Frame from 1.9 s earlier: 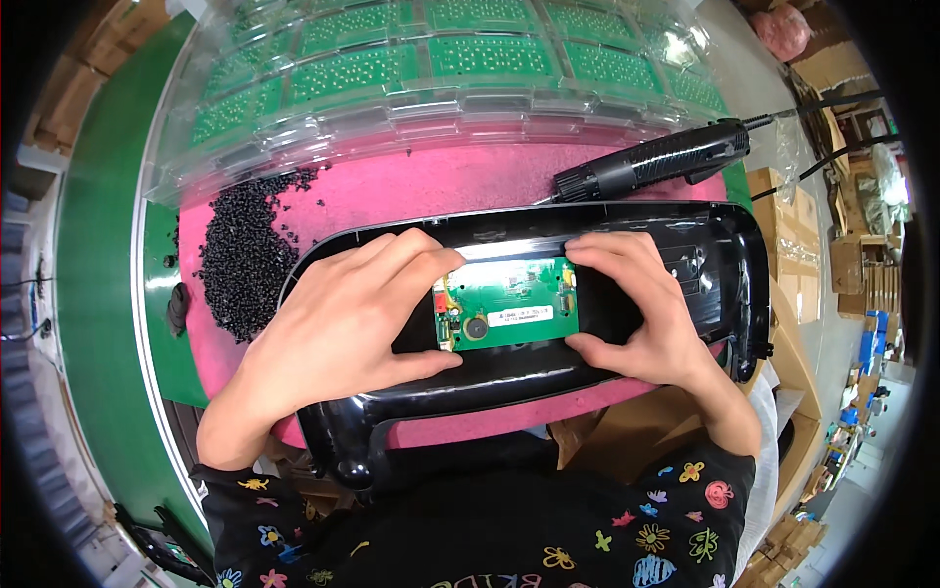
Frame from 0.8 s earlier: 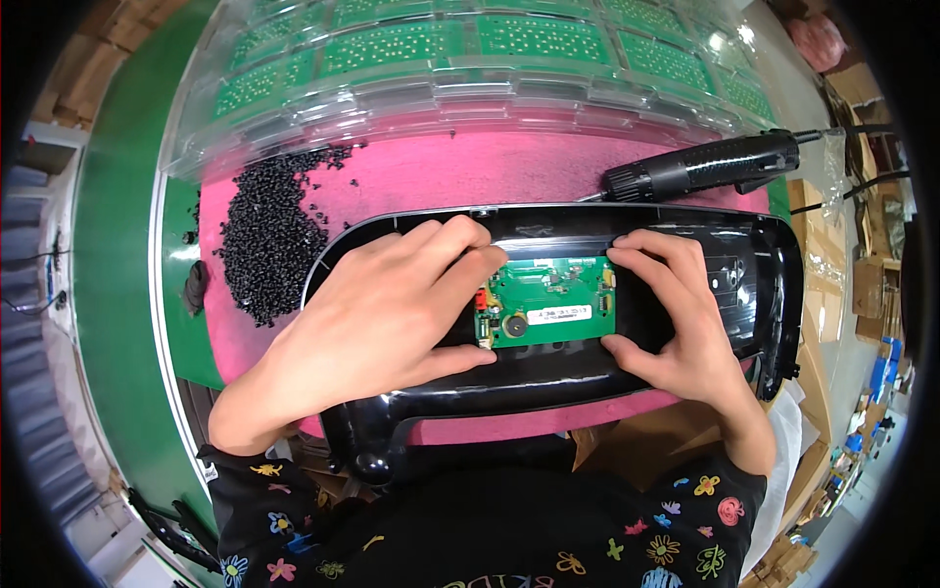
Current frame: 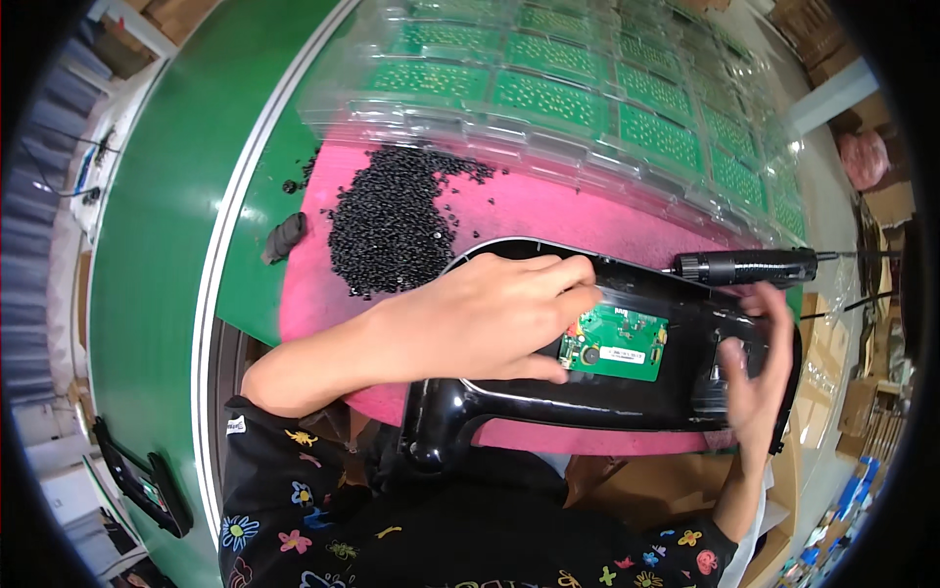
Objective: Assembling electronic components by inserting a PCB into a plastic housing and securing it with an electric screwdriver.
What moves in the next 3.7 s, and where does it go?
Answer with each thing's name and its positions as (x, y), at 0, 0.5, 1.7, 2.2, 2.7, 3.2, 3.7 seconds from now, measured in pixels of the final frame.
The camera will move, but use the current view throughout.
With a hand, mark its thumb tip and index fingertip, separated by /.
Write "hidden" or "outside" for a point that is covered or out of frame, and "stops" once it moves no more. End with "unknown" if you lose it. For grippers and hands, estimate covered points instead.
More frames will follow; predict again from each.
black electric screwdriver: (746, 266) (768, 241) (772, 386) (769, 403) (777, 386) (808, 364) (801, 357)
left hand: (546, 353)/(585, 293) (499, 197)/(490, 185) (581, 336)/(609, 305) (572, 366)/(618, 333) (566, 332)/(592, 322) (574, 335)/(590, 321) (560, 356)/(580, 342)
right hand: (720, 345)/(758, 281) (817, 236)/(844, 227) (816, 484)/(841, 389) (800, 502)/(836, 411) (821, 467)/(830, 378) (826, 385)/(815, 303) (806, 373)/(795, 294)

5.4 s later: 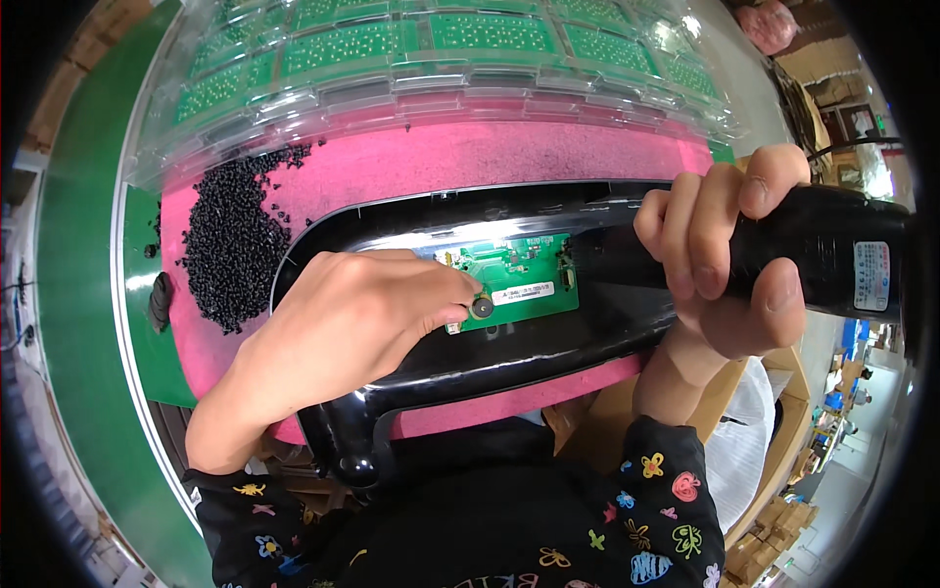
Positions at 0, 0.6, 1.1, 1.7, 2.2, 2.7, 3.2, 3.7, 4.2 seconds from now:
black electric screwdriver: (742, 253) (743, 255) (737, 264) (731, 285) (689, 307) (687, 318) (647, 306) (598, 261) (687, 299)
left hand: (459, 320)/(468, 293) (450, 316)/(470, 290) (451, 317)/(467, 290) (463, 287)/(464, 277) (472, 326)/(455, 298) (459, 319)/(443, 295) (444, 257)/(416, 258) (433, 279)/(424, 264) (450, 298)/(445, 286)
right hand: (790, 280)/(752, 173) (791, 279)/(751, 170) (755, 304)/(729, 187) (846, 330)/(833, 239) (818, 391)/(822, 266) (796, 421)/(814, 289) (675, 400)/(721, 234) (490, 304)/(537, 138) (827, 353)/(815, 238)

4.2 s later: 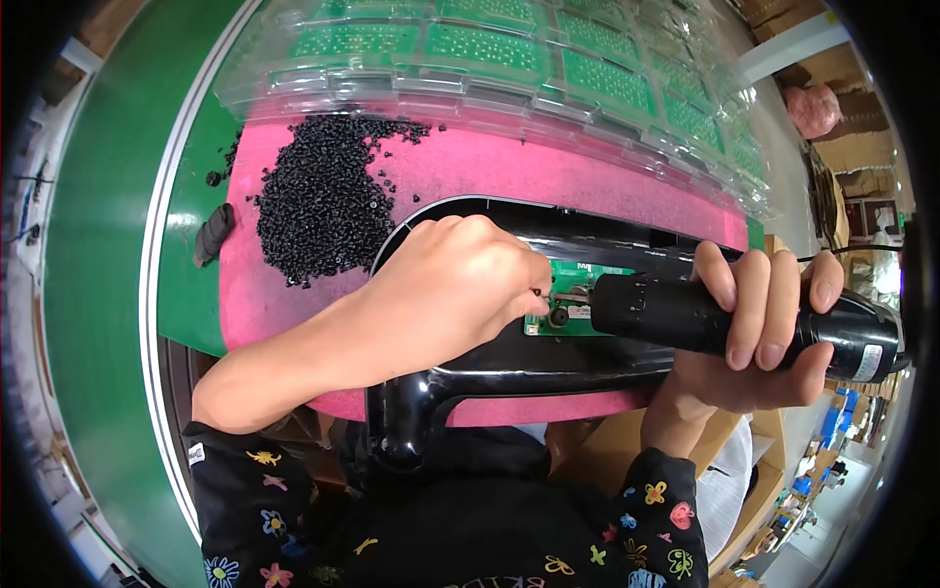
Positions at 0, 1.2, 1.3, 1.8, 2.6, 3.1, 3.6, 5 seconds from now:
black plastic housing: (582, 315) (582, 315) (582, 315) (582, 315) (582, 315) (582, 315) (582, 315) (598, 329)
green circuit board: (577, 300) (577, 300) (577, 300) (577, 300) (577, 300) (580, 301) (572, 303) (85, 376)
black electric screwdriver: (742, 323) (722, 371) (715, 374) (718, 379) (742, 357) (775, 342) (778, 357) (747, 228)
left hand: (529, 301)/(525, 289) (535, 287)/(541, 270) (536, 284)/(540, 269) (546, 300)/(537, 279) (545, 314)/(548, 296) (507, 344)/(557, 269) (503, 344)/(554, 274) (484, 261)/(478, 244)
right hand: (828, 365)/(826, 294) (668, 463)/(706, 360) (632, 465)/(679, 362) (648, 480)/(683, 370) (813, 430)/(832, 348) (789, 380)/(798, 313) (767, 417)/(789, 337) (801, 318)/(862, 287)

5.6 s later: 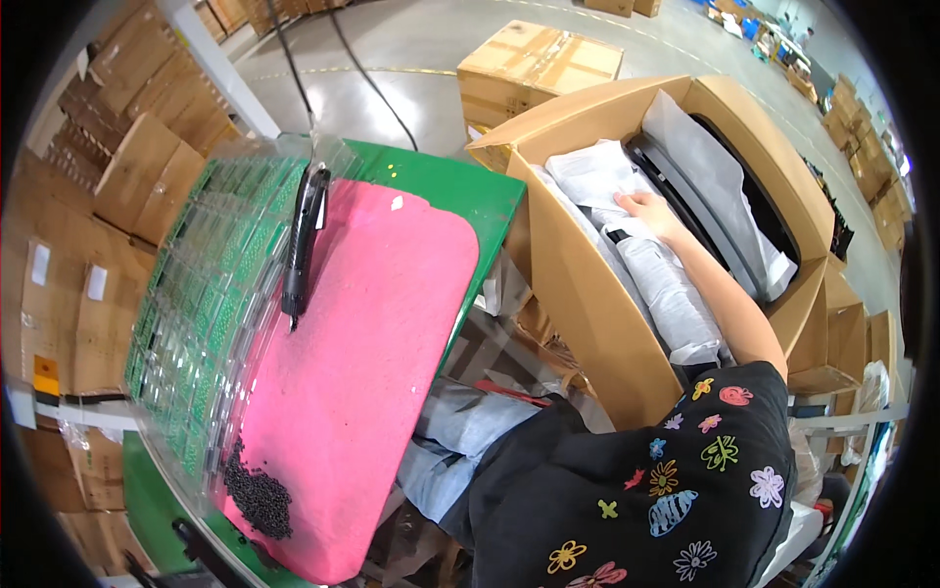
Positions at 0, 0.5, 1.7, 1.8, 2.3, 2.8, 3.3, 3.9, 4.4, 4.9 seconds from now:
black plastic housing: (213, 562) hidden outside stops
black plastic housing: (690, 213) (676, 200) (390, 372) (381, 377) (372, 380) (367, 393) stops
green circuit board: hidden hidden hidden hidden (155, 318) (233, 394) (294, 397) (319, 412) stops
left hand: outside outside (323, 398)/(308, 394) (323, 403)/(307, 402) (304, 400)/(289, 407) (259, 429)/(208, 402) (303, 445)/(261, 394) (340, 462)/(304, 422) stops
right hand: (613, 199)/(626, 201) (692, 209)/(695, 185) (284, 325)/(272, 325) (221, 342)/(203, 340) (163, 325)/(151, 310) (255, 350)/(220, 374) (340, 339)/(308, 323) (378, 382)/(322, 358) (380, 379)/(325, 357) unknown

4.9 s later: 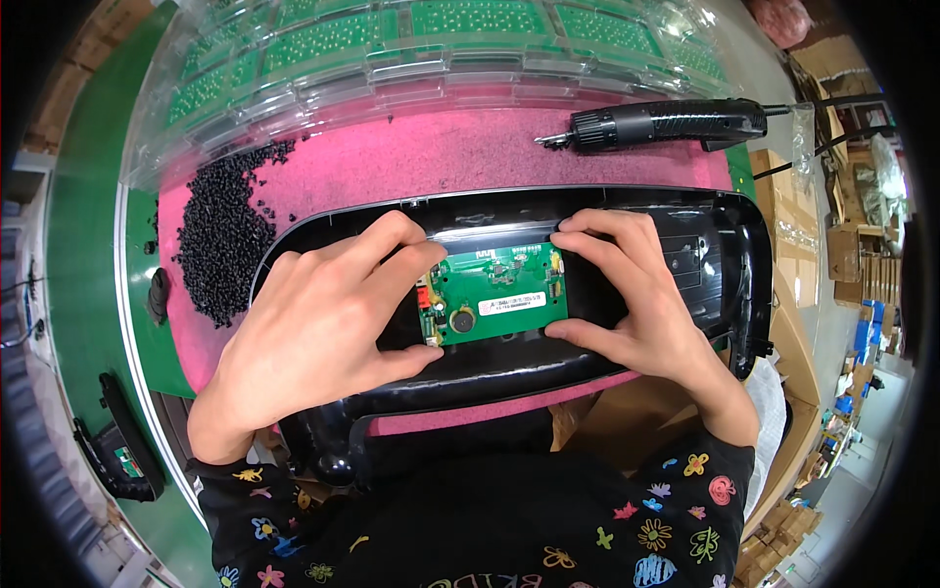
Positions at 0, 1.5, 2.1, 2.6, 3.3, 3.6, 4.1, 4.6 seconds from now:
black electric screwdriver: (668, 125) (668, 125) (665, 52) (748, 230) (678, 370) (662, 373) (721, 334) (738, 255)
green circuit board: (495, 293) (475, 292) (475, 292) (475, 292) (475, 292) (475, 292) (475, 292) (483, 290)
left hand: (411, 350)/(429, 261) (346, 206)/(329, 175) (275, 195)/(272, 182) (402, 265)/(374, 229) (439, 329)/(419, 287) (436, 330)/(430, 282) (415, 292)/(398, 273) (437, 344)/(417, 317)

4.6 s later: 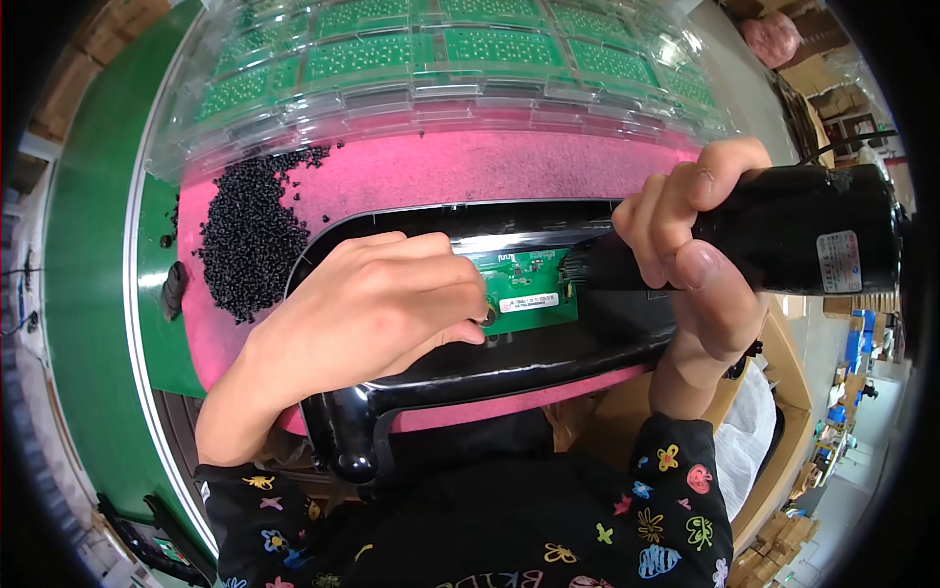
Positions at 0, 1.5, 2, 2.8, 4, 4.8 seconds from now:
black electric screwdriver: (734, 243) (712, 292) (677, 323) (663, 319) (598, 286) (679, 315)
left hand: (472, 341)/(455, 315) (475, 319)/(472, 298) (479, 322)/(475, 301) (469, 271)/(467, 259) (455, 271)/(432, 266) (478, 298)/(478, 277)
right hand: (684, 254)/(701, 163) (805, 343)/(822, 262) (751, 411)/(800, 312) (720, 418)/(774, 309) (569, 323)/(617, 210) (789, 387)/(827, 294)

